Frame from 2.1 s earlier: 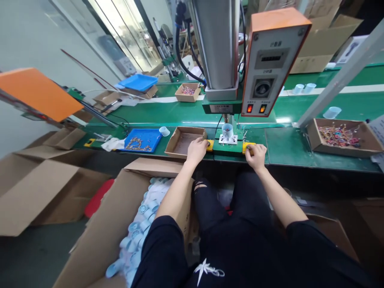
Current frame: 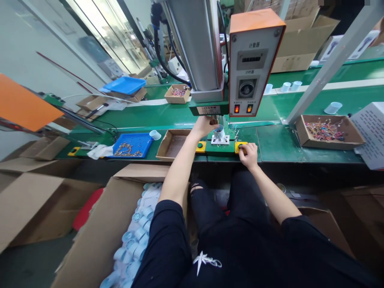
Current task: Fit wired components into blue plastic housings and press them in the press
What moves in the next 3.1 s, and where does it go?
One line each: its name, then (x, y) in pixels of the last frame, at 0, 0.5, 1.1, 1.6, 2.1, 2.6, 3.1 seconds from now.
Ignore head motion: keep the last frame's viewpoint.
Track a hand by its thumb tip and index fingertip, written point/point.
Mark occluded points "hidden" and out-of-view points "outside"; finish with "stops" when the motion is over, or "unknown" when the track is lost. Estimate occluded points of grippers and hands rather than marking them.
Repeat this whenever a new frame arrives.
left hand: (217, 126)/(215, 127) (219, 129)/(217, 129) (214, 122)/(213, 125) (213, 143)/(214, 140) (212, 142)/(214, 142) (211, 137)/(212, 137) (219, 130)/(218, 131)

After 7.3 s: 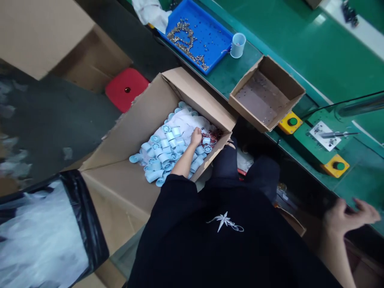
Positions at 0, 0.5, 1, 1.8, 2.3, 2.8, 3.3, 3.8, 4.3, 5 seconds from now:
light blue plastic housing: hidden (200, 141) (245, 197) (294, 215) (293, 202) (295, 204) (293, 204) (289, 202) (283, 202) (286, 204)
small component with red and yellow wires: hidden hidden (236, 202) (262, 194) (283, 211) (283, 210) (283, 207) (280, 204) (281, 212) (290, 219)
left hand: (202, 132)/(201, 133) (206, 144)/(198, 144) (238, 194)/(236, 186) (261, 197)/(262, 195) (278, 214)/(295, 211) (281, 214)/(292, 210) (279, 208)/(293, 208) (274, 205)/(288, 203) (291, 219)/(284, 212) (294, 228)/(298, 215)
right hand: (329, 195)/(340, 193) (275, 193)/(276, 190) (241, 211)/(241, 187) (287, 229)/(285, 208) (278, 203)/(290, 191) (277, 204)/(290, 192) (278, 203)/(290, 193) (277, 202)/(286, 192) (276, 200)/(280, 192) (276, 200)/(281, 192)

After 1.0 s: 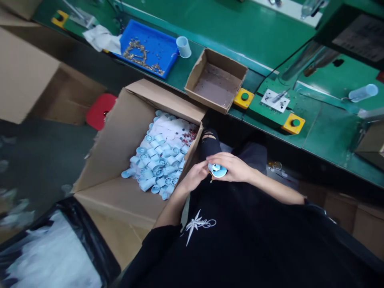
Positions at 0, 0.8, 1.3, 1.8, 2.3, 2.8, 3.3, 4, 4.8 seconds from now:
light blue plastic housing: (218, 169) (257, 170) (254, 159) (256, 160) (254, 161) (252, 161) (248, 162) (250, 163) (261, 172)
small component with red and yellow wires: (211, 176) (229, 161) (238, 165) (242, 165) (243, 163) (242, 163) (243, 169) (249, 171) (241, 169)
left hand: (207, 166)/(212, 164) (228, 163)/(230, 162) (238, 169)/(245, 160) (243, 170)/(248, 162) (242, 167)/(248, 161) (239, 166)/(246, 159) (252, 172)/(248, 169) (254, 177)/(254, 166) (242, 174)/(245, 167)
right hand: (216, 181)/(211, 161) (253, 183)/(250, 167) (242, 163)/(249, 151) (240, 164)/(250, 151) (241, 163)/(249, 152) (241, 163)/(247, 153) (241, 162)/(244, 155) (241, 163)/(244, 155) (263, 168)/(246, 164)

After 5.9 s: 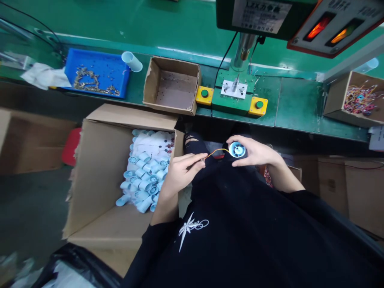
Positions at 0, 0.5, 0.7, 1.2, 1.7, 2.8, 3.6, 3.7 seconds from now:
light blue plastic housing: (237, 150) (228, 149) (227, 149) (223, 153) (223, 153) (217, 163) (200, 165) (201, 163)
small component with red and yellow wires: (207, 158) (212, 159) (212, 159) (216, 160) (223, 161) hidden hidden hidden
left hand: (204, 161)/(209, 156) (214, 163)/(215, 156) (215, 163)/(214, 157) (222, 162)/(222, 158) (227, 165)/(227, 159) (223, 164)/(217, 140) (204, 160)/(195, 148) (204, 160)/(195, 147)
right hand: (230, 163)/(225, 144) (220, 161)/(221, 142) (219, 162)/(220, 143) (217, 163)/(215, 146) (218, 164)/(216, 146) (215, 168)/(213, 157) (200, 172)/(193, 162) (199, 171)/(193, 161)

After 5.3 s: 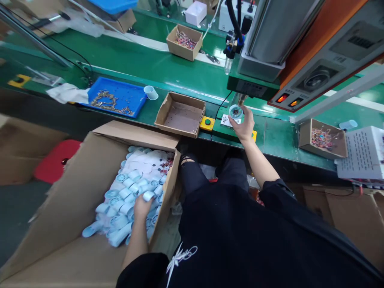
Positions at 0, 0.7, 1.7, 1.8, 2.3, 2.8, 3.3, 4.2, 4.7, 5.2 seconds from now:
light blue plastic housing: (149, 195) (152, 194) (217, 179) (222, 175) (229, 182) (215, 171) (225, 162) (220, 166) (218, 169) (218, 171)
small component with thin wires: hidden hidden hidden hidden hidden (188, 165) (198, 167) (206, 169) (206, 170) (205, 165)
left hand: (153, 196)/(149, 194) (157, 195)/(152, 193) (156, 163)/(154, 163) (163, 159)/(159, 157) unknown
right hand: (229, 116)/(239, 104) (229, 116)/(240, 103) (216, 173)/(213, 171) (219, 171)/(216, 169) (227, 180)/(222, 175) (206, 189)/(204, 171) (222, 174)/(216, 158) (209, 176)/(213, 162) (209, 177)/(210, 163) (209, 180)/(209, 165)

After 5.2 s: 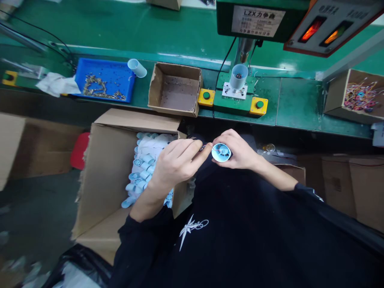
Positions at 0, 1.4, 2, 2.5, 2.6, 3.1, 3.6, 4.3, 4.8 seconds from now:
small component with thin wires: (205, 146) (216, 148) (218, 154) (217, 157) (216, 156) (219, 155) (217, 156) hidden hidden
left hand: (199, 154)/(213, 148) (213, 155)/(220, 148) (217, 157)/(219, 152) (218, 159)/(219, 156) (218, 158)/(219, 156) (220, 157)/(225, 154) (219, 153)/(217, 149) (218, 154)/(210, 146) (221, 157)/(212, 142)

